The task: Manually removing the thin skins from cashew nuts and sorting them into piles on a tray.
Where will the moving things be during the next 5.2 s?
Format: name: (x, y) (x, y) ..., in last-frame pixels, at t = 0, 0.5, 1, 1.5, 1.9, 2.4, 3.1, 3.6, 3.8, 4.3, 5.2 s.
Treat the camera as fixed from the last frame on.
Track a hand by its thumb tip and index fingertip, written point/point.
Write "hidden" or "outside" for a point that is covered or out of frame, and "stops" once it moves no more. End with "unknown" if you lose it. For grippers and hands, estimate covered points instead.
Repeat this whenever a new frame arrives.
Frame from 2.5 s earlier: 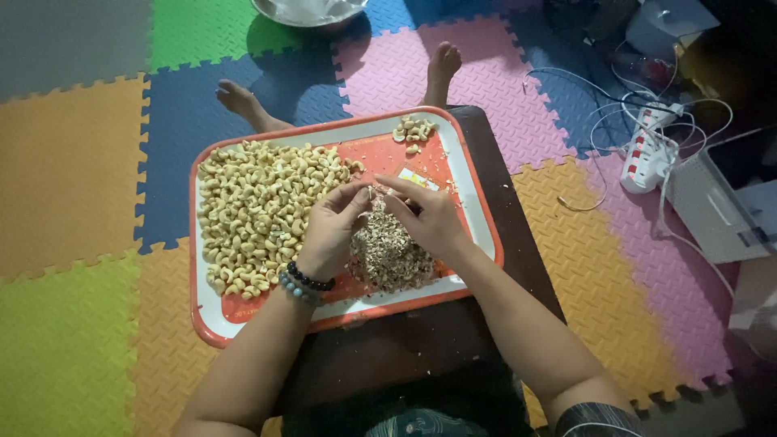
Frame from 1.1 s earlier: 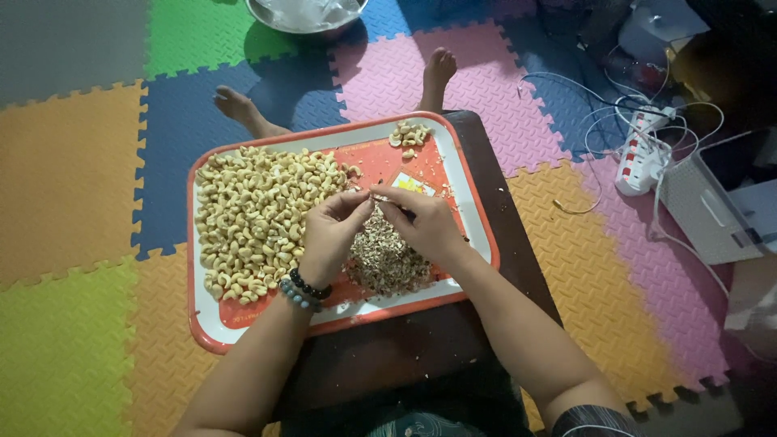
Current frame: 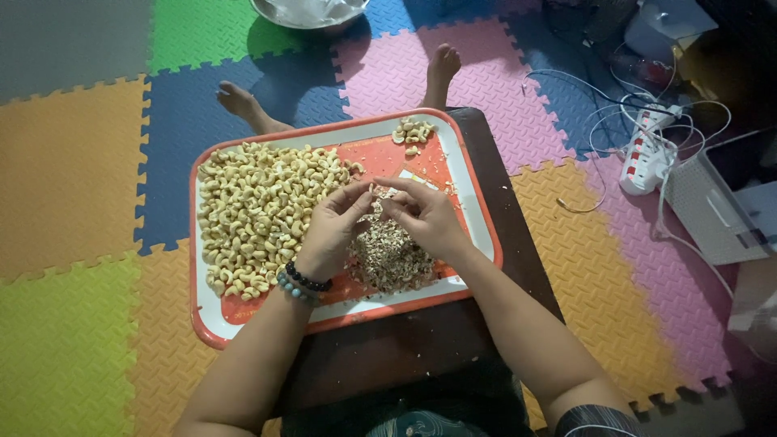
small dark-handled peeling knife: (410, 206) (409, 209) (413, 203) (427, 192) (414, 185) (397, 177) (405, 201) (406, 208) stops
left hand: (373, 192)/(372, 184) (372, 195)/(374, 187) (379, 198)/(376, 190) (368, 197)/(361, 175) (366, 210)/(373, 199) (372, 196)/(369, 177) (368, 191)/(369, 179) (368, 194)/(368, 183) (370, 194)/(368, 178) (373, 196)/(372, 178) (375, 201)/(372, 187)
right hand: (387, 202)/(377, 178) (383, 203)/(376, 183) (392, 194)/(382, 183) (410, 185)/(400, 170) (414, 149)/(408, 127) (382, 178)/(380, 151) (380, 191)/(375, 166) (384, 201)/(370, 184) stops

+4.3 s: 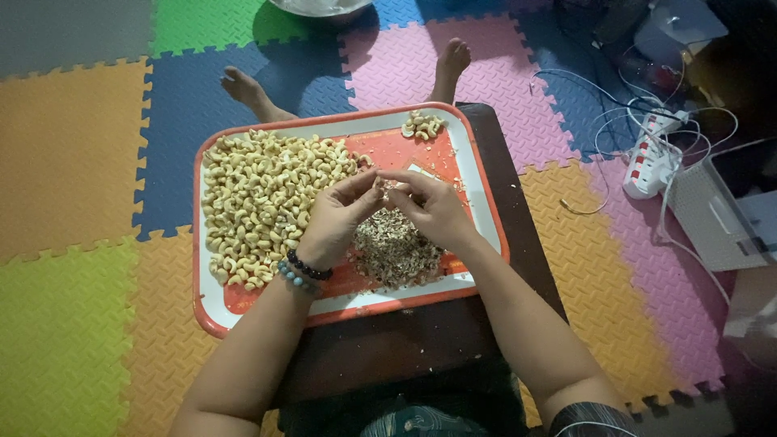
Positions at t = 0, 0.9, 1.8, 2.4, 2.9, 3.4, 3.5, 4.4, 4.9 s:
left hand: (380, 188)/(379, 170) (381, 193)/(379, 179) (381, 189)/(379, 179) (381, 187)/(381, 177) (371, 179)/(374, 178) (370, 182)/(375, 184) (373, 183)/(377, 185) (363, 185)/(370, 176) (370, 187)/(375, 175)
right hand: (394, 189)/(381, 171) (394, 195)/(384, 174) (391, 189)/(382, 172) (398, 190)/(389, 176) (389, 193)/(381, 172) (388, 190)/(378, 178) (391, 185)/(380, 177) (424, 137)/(417, 117) (387, 193)/(365, 156)

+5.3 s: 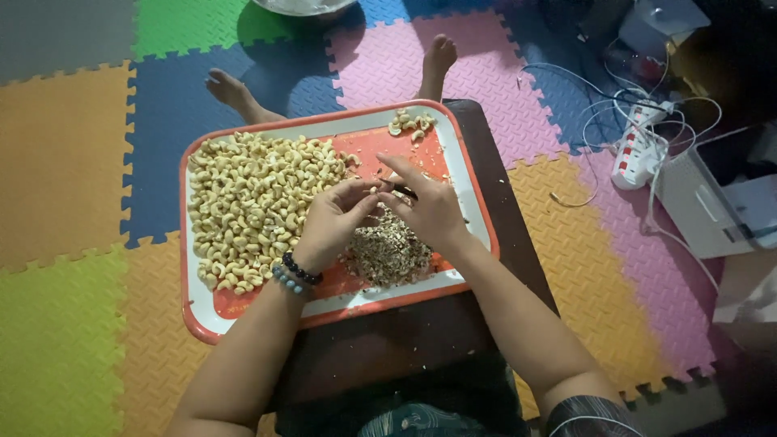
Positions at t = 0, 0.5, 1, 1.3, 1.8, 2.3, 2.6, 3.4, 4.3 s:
small dark-handled peeling knife: (404, 191) (415, 207) stops
left hand: (374, 196)/(376, 180) (367, 185)/(370, 171) (376, 190)/(376, 165) (377, 192)/(376, 164) (379, 196)/(379, 172) (378, 198)/(379, 181) (377, 195)/(378, 176) (364, 182)/(369, 174) (376, 191)/(378, 176)
right hand: (382, 196)/(380, 156) (390, 198)/(379, 176) stops

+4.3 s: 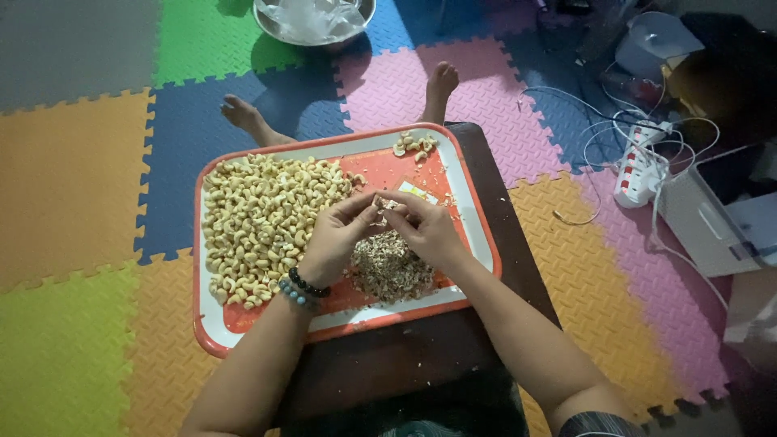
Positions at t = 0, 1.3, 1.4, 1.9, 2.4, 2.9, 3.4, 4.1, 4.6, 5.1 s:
small dark-handled peeling knife: (412, 220) (417, 215) (416, 217) (425, 223) (417, 217) (411, 223) (410, 221) (412, 223) (412, 223) (457, 169)
left hand: (377, 206)/(378, 191) (373, 206)/(375, 192) (372, 206)/(376, 193) (371, 206)/(380, 203) (376, 211)/(373, 196) (385, 233)/(388, 223) (385, 236)/(387, 222) (385, 235)/(387, 223) (385, 233)/(387, 225) (372, 218)/(371, 208)
right hand: (389, 211)/(379, 191) (397, 206)/(388, 185) (394, 211)/(385, 189) (392, 206)/(380, 195) (403, 213)/(393, 199) (401, 223)/(392, 210) (404, 222)/(392, 208) (406, 224)/(391, 208) (404, 224)/(391, 208) (443, 172)/(436, 151)

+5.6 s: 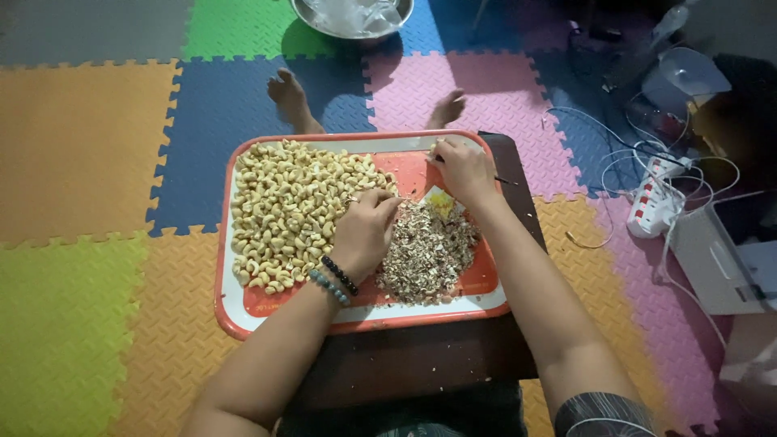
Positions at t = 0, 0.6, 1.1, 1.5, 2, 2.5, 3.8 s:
small dark-handled peeling knife: (476, 174) (440, 197) (451, 204) (449, 208) (448, 205) (446, 207) (454, 171)
left hand: (395, 212)/(401, 202) (407, 203)/(405, 194) (399, 198)/(398, 187) (405, 202)/(404, 190) (405, 202)/(403, 194) (407, 203)/(405, 194) (408, 208)/(409, 188)
right hand: (433, 162)/(438, 155) (414, 195)/(414, 194) (427, 197)/(418, 173) (425, 201)/(413, 181) (427, 201)/(420, 181) (425, 199)/(415, 181) (441, 168)/(432, 150)

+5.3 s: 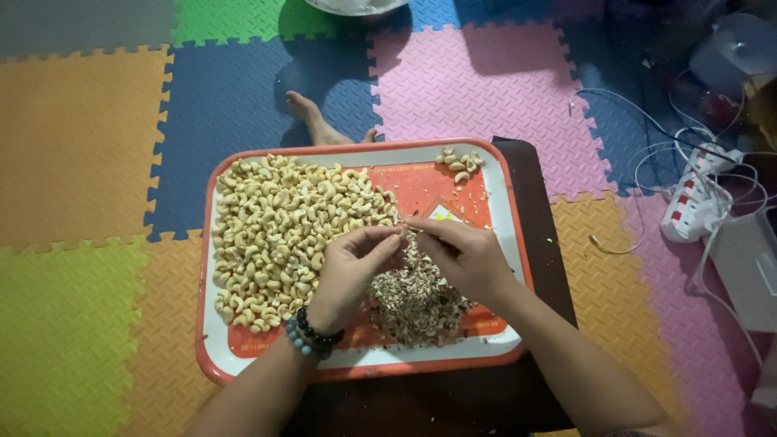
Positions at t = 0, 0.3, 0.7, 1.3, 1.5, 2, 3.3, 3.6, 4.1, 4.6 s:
small dark-handled peeling knife: (447, 246) (448, 254) (449, 243) (446, 241) (447, 242) (444, 245) (443, 247) (448, 247) (484, 202) (464, 194)
left hand: (397, 238)/(398, 231) (397, 239)/(400, 234) (401, 238)/(407, 227) (395, 234)/(404, 218) (397, 236)/(402, 217) (399, 236)/(402, 216) (400, 236)/(400, 211) (395, 236)/(401, 216) (389, 227)/(388, 205) (404, 240)/(399, 206)
right hand: (422, 235)/(410, 221) (421, 235)/(407, 225) (420, 236)/(408, 220) (418, 234)/(405, 217) (419, 236)/(407, 219) (418, 236)/(408, 219) (416, 236)/(404, 221) (418, 231)/(408, 227) (456, 192)/(457, 188) (438, 204)/(436, 166)

